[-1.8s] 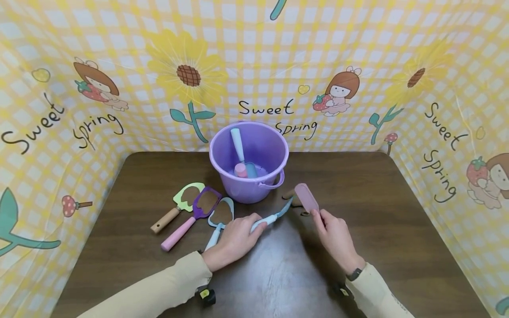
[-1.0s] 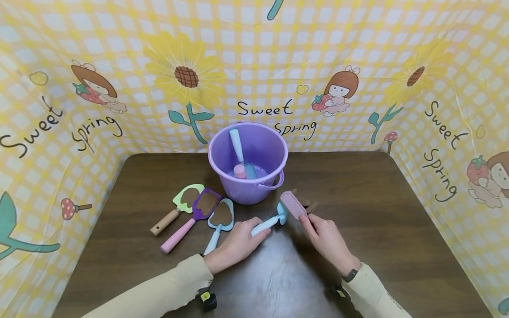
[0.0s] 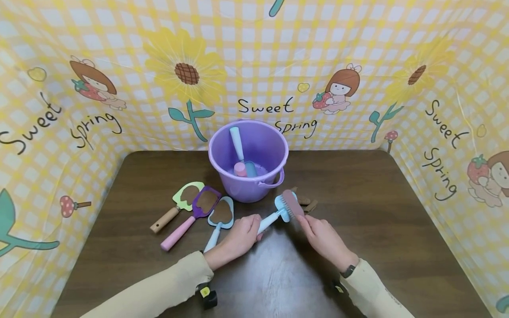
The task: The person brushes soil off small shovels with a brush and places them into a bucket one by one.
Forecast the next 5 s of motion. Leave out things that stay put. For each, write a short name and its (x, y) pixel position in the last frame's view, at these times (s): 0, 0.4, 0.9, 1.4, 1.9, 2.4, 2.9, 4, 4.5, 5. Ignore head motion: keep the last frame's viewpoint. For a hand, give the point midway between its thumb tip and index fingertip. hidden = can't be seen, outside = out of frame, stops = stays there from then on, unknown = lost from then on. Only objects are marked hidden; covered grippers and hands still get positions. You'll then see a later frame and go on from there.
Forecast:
pink scrub brush: (296, 208) (294, 210) (306, 208) (304, 209) (299, 209) (291, 213) (311, 207) (314, 210) stops
light blue shovel: (271, 218) (272, 216) (273, 220) (273, 218) (271, 216) (271, 219) (276, 220) (230, 151) (224, 161) (225, 165)
left hand: (252, 222) (251, 221) (253, 224) (255, 224) (254, 221) (253, 224) (255, 225) (214, 158) (209, 156) (217, 153)
right hand: (291, 223) (289, 223) (299, 222) (298, 224) (294, 224) (288, 227) (305, 219) (312, 222) stops

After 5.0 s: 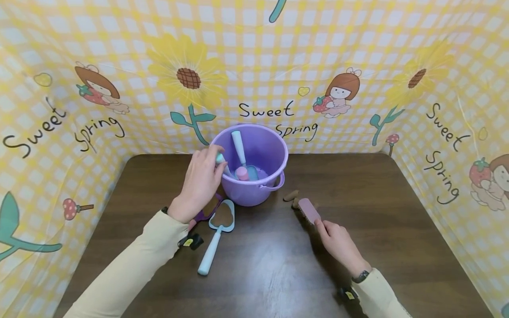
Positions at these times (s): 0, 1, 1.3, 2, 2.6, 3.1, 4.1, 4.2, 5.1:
pink scrub brush: (312, 215) (310, 216) (308, 217) (305, 218) (304, 218) (299, 218) (283, 219) stops
light blue heart-shaped shovel: (217, 233) (217, 233) (217, 233) (218, 233) (224, 233) (245, 232) (264, 222) stops
left hand: (218, 156) (210, 186) (210, 216) (209, 236) (210, 239) (230, 238) (251, 226) stops
right hand: (310, 227) (309, 229) (308, 230) (303, 231) (303, 232) (297, 231) (283, 233) stops

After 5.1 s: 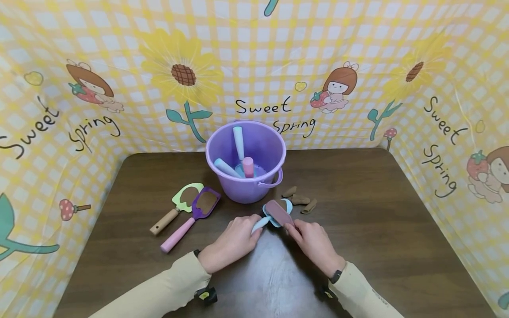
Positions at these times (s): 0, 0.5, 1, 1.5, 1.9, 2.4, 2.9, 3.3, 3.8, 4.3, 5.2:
pink scrub brush: (282, 216) (286, 212) (284, 212) (286, 210) (286, 209) (286, 211) (293, 208) (285, 213) (291, 207) (293, 207) (297, 205)
right hand: (281, 230) (283, 226) (282, 226) (282, 223) (282, 224) (284, 224) (288, 222) (286, 225) (289, 220) (289, 218) (293, 217)

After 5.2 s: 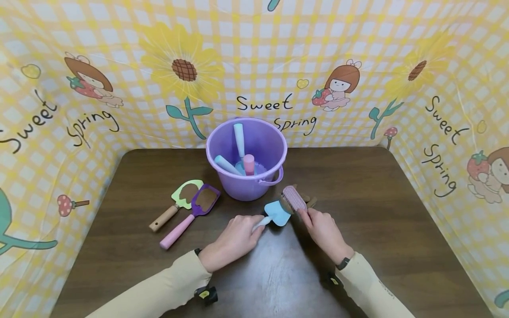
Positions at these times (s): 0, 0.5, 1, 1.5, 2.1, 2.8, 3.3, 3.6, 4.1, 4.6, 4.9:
pink scrub brush: (297, 203) (306, 200) (305, 198) (290, 212) (289, 211) (292, 210) (284, 213) (295, 205) (308, 197) (306, 199) (301, 203)
right hand: (293, 215) (301, 213) (300, 213) (290, 224) (288, 226) (292, 224) (284, 225) (292, 220) (304, 213) (303, 215) (295, 219)

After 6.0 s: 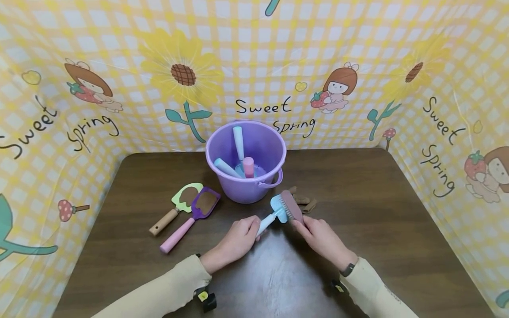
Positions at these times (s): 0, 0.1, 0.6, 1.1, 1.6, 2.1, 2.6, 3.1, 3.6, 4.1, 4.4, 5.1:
pink scrub brush: (294, 209) (298, 206) (292, 213) (297, 209) (294, 206) (289, 209) (287, 210) (297, 203) (303, 201) (312, 199) (313, 198) (311, 203)
light blue heart-shaped shovel: (271, 217) (271, 217) (272, 215) (270, 215) (269, 212) (269, 212) (267, 213) (270, 215) (271, 218) (262, 195) (233, 164) (233, 163)
left hand: (252, 223) (252, 224) (252, 223) (251, 223) (250, 221) (251, 221) (250, 222) (251, 223) (251, 227) (241, 202) (214, 170) (222, 161)
right hand: (286, 226) (290, 225) (289, 229) (289, 225) (292, 219) (288, 222) (289, 222) (294, 216) (302, 214) (308, 212) (310, 212) (307, 217)

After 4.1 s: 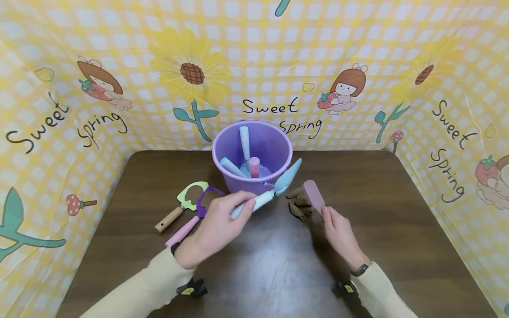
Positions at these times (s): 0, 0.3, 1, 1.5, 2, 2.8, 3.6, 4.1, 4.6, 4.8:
pink scrub brush: (317, 201) (319, 199) (317, 204) (315, 207) (310, 208) (303, 210) (298, 214) (295, 216) (290, 218) (284, 219)
light blue heart-shaped shovel: (268, 195) (240, 163) (239, 162) (237, 161) (230, 169) stops
purple shovel with pink handle: (197, 217) (197, 217) (197, 217) (197, 217) (197, 217) (198, 219) (198, 218) (209, 229) (238, 234) (250, 231)
left hand: (247, 201) (221, 169) (228, 161) (230, 161) (221, 160) (187, 218) (186, 222) (199, 231) (224, 239) (234, 236)
right hand: (313, 213) (315, 214) (312, 218) (312, 221) (309, 222) (304, 225) (300, 228) (297, 229) (291, 230) (286, 231)

